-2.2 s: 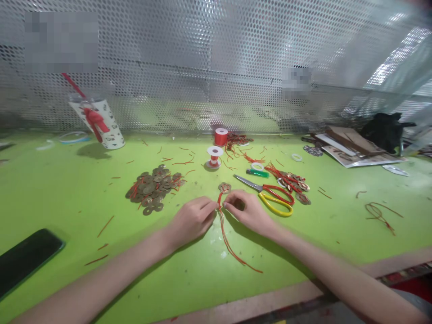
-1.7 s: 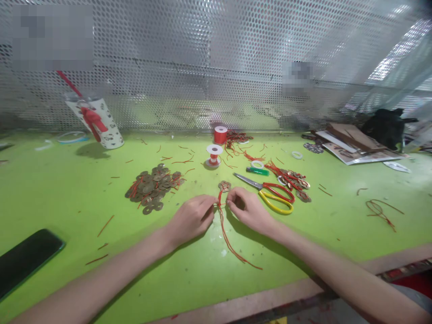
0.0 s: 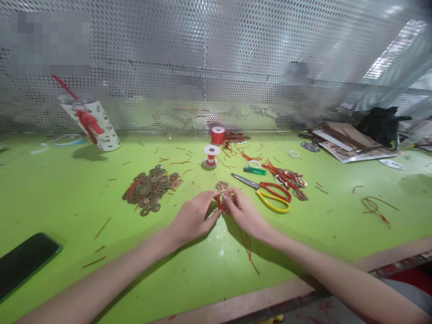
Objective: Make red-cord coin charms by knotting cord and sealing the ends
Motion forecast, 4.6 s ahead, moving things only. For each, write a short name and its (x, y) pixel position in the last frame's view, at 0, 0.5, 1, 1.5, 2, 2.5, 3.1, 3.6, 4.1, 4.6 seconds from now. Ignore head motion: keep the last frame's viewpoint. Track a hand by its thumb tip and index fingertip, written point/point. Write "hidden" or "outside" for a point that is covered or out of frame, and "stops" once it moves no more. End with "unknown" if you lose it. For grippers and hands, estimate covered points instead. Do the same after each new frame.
left hand: (220, 209)/(222, 197) (221, 208)/(224, 197) (223, 208)/(224, 209) (221, 207)/(224, 210) (219, 209)/(221, 213) (218, 208)/(220, 210) (214, 213)/(213, 216) (211, 212)/(213, 216) (211, 210)/(212, 215) (218, 209)/(219, 208)
right hand: (224, 197)/(223, 200) (224, 196)/(223, 198) (225, 198)/(224, 199) (224, 202)/(222, 203) (224, 204)/(224, 206) (224, 203)/(224, 205) (226, 207)/(225, 208) (230, 209)/(226, 209) (230, 207)/(227, 208) (226, 200)/(226, 204)

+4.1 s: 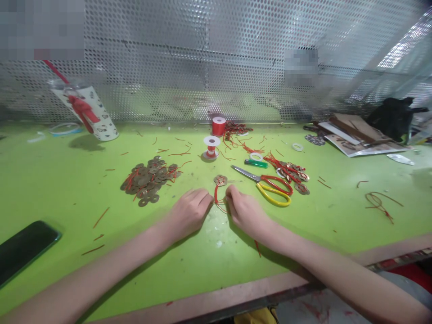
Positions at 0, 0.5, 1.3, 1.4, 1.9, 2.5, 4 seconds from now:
left hand: (210, 202)/(211, 207) (217, 202)/(217, 200) (214, 199)/(216, 198) (214, 196)/(216, 196) (211, 179)/(208, 180) (216, 187)/(210, 188) (221, 192)/(219, 195)
right hand: (229, 199)/(225, 201) (224, 193)/(225, 197) (227, 188)/(228, 197) (232, 183)/(230, 190) (230, 182)/(215, 197) (220, 197)/(220, 191) (220, 192)/(223, 195)

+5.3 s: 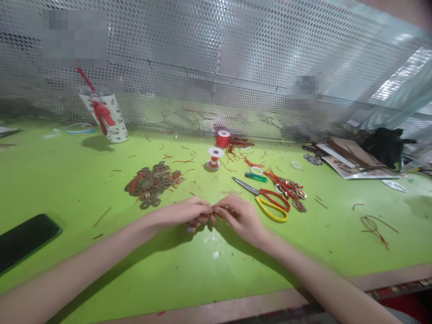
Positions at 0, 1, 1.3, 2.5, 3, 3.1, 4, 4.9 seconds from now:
coin charm with red cord: (213, 210) (217, 201) (217, 203) stops
left hand: (220, 215)/(213, 223) (215, 205)/(216, 203) (214, 207)/(217, 204) (213, 209)/(214, 210) (212, 208)/(214, 210) (212, 209)/(215, 210) (212, 210)/(213, 208) (212, 207)/(213, 206)
right hand: (216, 209)/(213, 213) (220, 201)/(218, 204) (220, 201)/(218, 204) (219, 201)/(218, 206) (215, 204)/(216, 209) (216, 204)/(216, 208) stops

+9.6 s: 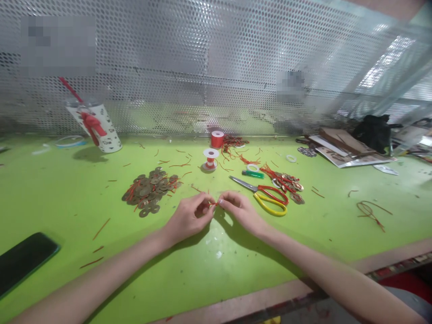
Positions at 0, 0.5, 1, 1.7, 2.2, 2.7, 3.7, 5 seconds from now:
red and yellow handled scissors: (262, 194) (262, 194) (262, 194) (261, 194) (262, 202) (253, 204) (225, 212) (254, 195)
left hand: (214, 208)/(214, 208) (212, 210)/(214, 211) (213, 210)/(214, 212) (210, 201)/(209, 204) (207, 198)/(207, 199) (204, 192)/(204, 194) stops
right hand: (217, 201)/(218, 206) (217, 203)/(219, 209) (220, 199)/(219, 206) (269, 202)/(271, 200) (261, 208)/(268, 210) unknown

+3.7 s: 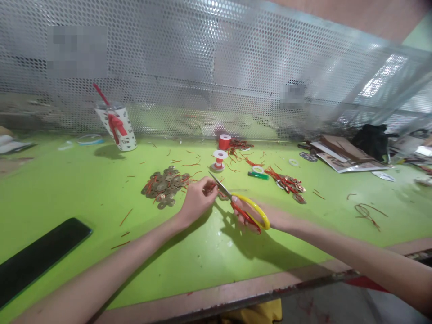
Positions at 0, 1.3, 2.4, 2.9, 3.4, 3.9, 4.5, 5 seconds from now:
red and yellow handled scissors: (238, 203) (261, 193) stops
green lighter: (259, 175) (259, 175) (234, 183) (232, 190) (229, 197) (233, 196) stops
left hand: (218, 188)/(218, 189) (217, 190)/(217, 192) (218, 192)/(218, 193) (221, 197)/(222, 198) stops
right hand: (229, 203)/(237, 216) (259, 196)/(270, 197) (226, 185)/(228, 188) (224, 193)/(227, 196) (226, 202)/(225, 202) (227, 200)/(228, 202) stops

